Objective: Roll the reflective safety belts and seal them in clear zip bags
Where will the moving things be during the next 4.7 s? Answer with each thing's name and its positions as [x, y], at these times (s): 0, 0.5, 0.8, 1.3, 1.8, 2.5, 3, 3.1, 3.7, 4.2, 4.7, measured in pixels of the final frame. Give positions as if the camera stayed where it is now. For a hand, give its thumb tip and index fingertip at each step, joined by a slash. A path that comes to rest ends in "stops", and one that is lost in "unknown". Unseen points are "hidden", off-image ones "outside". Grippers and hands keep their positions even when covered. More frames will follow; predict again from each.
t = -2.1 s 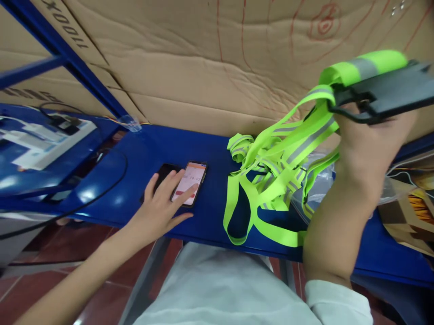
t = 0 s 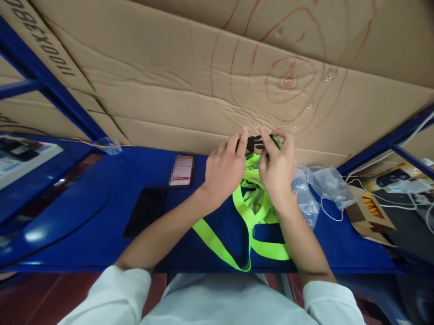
neon green reflective safety belt with black buckle: [250, 194] [251, 191] [254, 185] [262, 175] [262, 177] [258, 186] [251, 179] [249, 178] [247, 180] [254, 167] [245, 171]
left hand: [237, 153]/[243, 128] [259, 169]/[259, 124] [261, 154]/[258, 139] [201, 142]/[199, 148] [204, 152]/[199, 154] [271, 167]/[267, 153] [257, 146]/[254, 152] [259, 155]/[255, 150] [261, 172]/[262, 159] [264, 188]/[260, 185] [257, 184]/[255, 182]
right hand: [268, 149]/[260, 129] [263, 154]/[264, 122] [259, 149]/[270, 119] [274, 143]/[275, 146] [275, 145]/[272, 144] [264, 148]/[266, 147] [262, 142]/[251, 152] [256, 141]/[246, 150] [253, 154]/[252, 150] [267, 149]/[270, 160] [249, 163]/[247, 152]

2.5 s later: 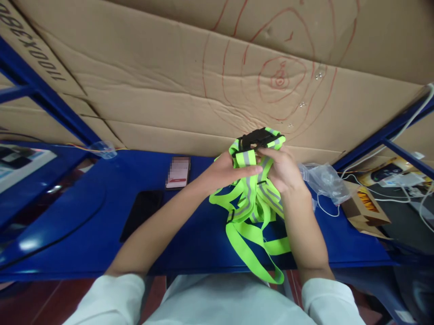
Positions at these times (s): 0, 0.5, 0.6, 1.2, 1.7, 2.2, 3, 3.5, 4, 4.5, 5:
neon green reflective safety belt with black buckle: [252, 185] [246, 179] [243, 177] [242, 180] [247, 167] [239, 170] [260, 164] [240, 171] [242, 169] [269, 159] [246, 173]
left hand: [264, 166]/[261, 152] [250, 146]/[247, 152] [252, 154]/[249, 150] [255, 171]/[256, 158] [258, 187]/[255, 184] [251, 183]/[249, 181] [259, 206]/[256, 197] [250, 195]/[252, 184] [255, 192]/[252, 184] [262, 198]/[261, 193] [258, 190]/[263, 196]
right hand: [256, 147]/[259, 146] [255, 141]/[245, 152] [249, 141]/[240, 150] [246, 153]/[245, 150] [260, 148]/[263, 158] [242, 162]/[240, 152] [275, 138]/[267, 153] [244, 165]/[239, 152] [232, 176]/[234, 151] [269, 146]/[268, 147] [252, 148]/[245, 145]

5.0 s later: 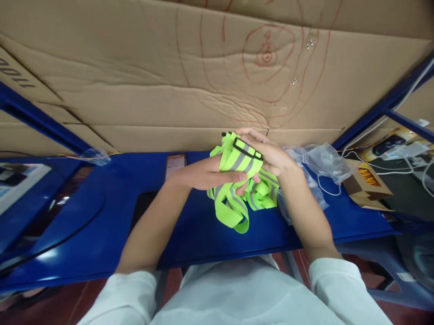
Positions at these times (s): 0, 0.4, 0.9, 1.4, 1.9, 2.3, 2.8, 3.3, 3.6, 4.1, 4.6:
neon green reflective safety belt with black buckle: [239, 162] [237, 156] [237, 156] [233, 157] [250, 149] [260, 144] [271, 133] [284, 126] [266, 137] [253, 152] [253, 153]
left hand: [252, 179]/[258, 184] [247, 175]/[246, 179] [242, 175]/[241, 177] [249, 168]/[246, 169] [248, 164]/[252, 160] [233, 172]/[238, 173] [232, 167]/[237, 160] [245, 159]/[248, 156] [240, 146]/[245, 125] [257, 179]/[258, 159] [258, 178]/[261, 162]
right hand: [241, 135]/[235, 133] [242, 136]/[236, 137] [239, 134]/[233, 137] [242, 153]/[230, 135] [239, 140]/[245, 124] [264, 126]/[266, 118] [290, 105]/[289, 108] [314, 94]/[311, 98] [273, 116]/[275, 114] [250, 133]/[249, 127] [255, 124]/[253, 122]

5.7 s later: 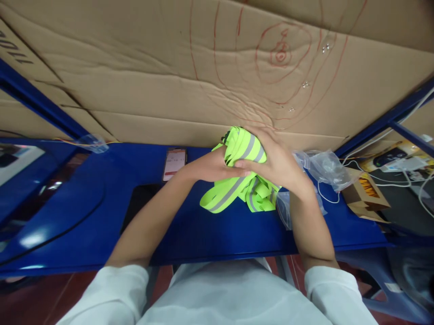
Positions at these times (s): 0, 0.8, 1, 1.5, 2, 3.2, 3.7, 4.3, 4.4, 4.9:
neon green reflective safety belt with black buckle: [242, 152] [255, 146] [252, 148] [252, 151] [248, 148] [270, 120] [271, 120] [264, 127] [263, 128] [268, 127]
left hand: [253, 174]/[253, 158] [254, 181]/[256, 172] [249, 179]/[255, 166] [244, 184]/[250, 169] [249, 177]/[252, 164] [242, 138]/[242, 124] [247, 134]/[248, 133] [244, 149]/[241, 144] [249, 147]/[243, 143] [256, 153]/[254, 152]
right hand: [236, 164]/[239, 128] [250, 138]/[258, 125] [250, 135]/[254, 130] [261, 127]/[256, 130] [257, 130]/[251, 133] [260, 126]/[275, 113] [265, 121]/[274, 112] [261, 123]/[263, 127] [257, 125]/[262, 127] [262, 122]/[268, 129]

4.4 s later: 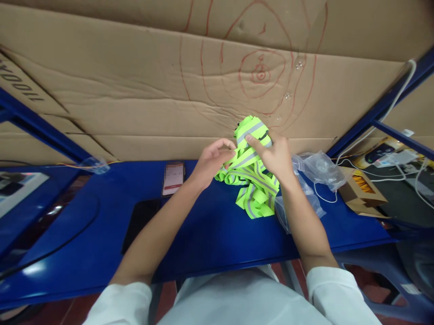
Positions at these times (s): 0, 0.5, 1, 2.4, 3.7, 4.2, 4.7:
neon green reflective safety belt with black buckle: [251, 138] [255, 137] [258, 136] [231, 139] [231, 177] [229, 181] [227, 180]
clear zip bag: [307, 192] [307, 192] [307, 192] [307, 192] [272, 148] [253, 144] [253, 139]
left hand: [239, 156]/[234, 154] [246, 162]/[245, 161] [246, 157]/[238, 144] [242, 151]/[238, 133] [240, 188]/[241, 173] [236, 192]/[240, 166] [235, 194]/[244, 164]
right hand: [245, 136]/[251, 137] [248, 134]/[257, 138] [256, 132]/[259, 142] [238, 151]/[231, 136] [246, 160]/[240, 153] [250, 165]/[232, 159] [247, 159]/[233, 159]

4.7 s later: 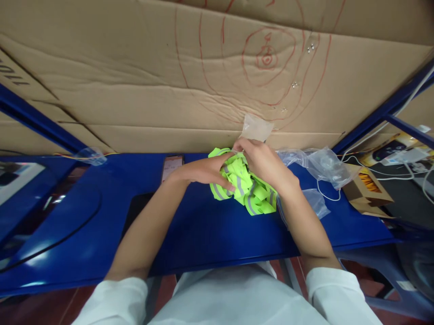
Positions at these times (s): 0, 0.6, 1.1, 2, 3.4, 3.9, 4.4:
neon green reflective safety belt with black buckle: [227, 176] [229, 172] [223, 145] [221, 142] [214, 130] [234, 127] [233, 148]
clear zip bag: [256, 132] [247, 138] [222, 109] [237, 119] [218, 111] [235, 113] [233, 144]
left hand: [235, 191]/[245, 159] [241, 172]/[239, 157] [226, 149]/[223, 128] [225, 138]/[221, 129] unknown
right hand: [249, 154]/[234, 153] [236, 157]/[231, 161] [245, 143]/[241, 139] [246, 140]/[246, 144] [222, 153]/[222, 152] [230, 142]/[240, 135] [234, 143]/[241, 135]

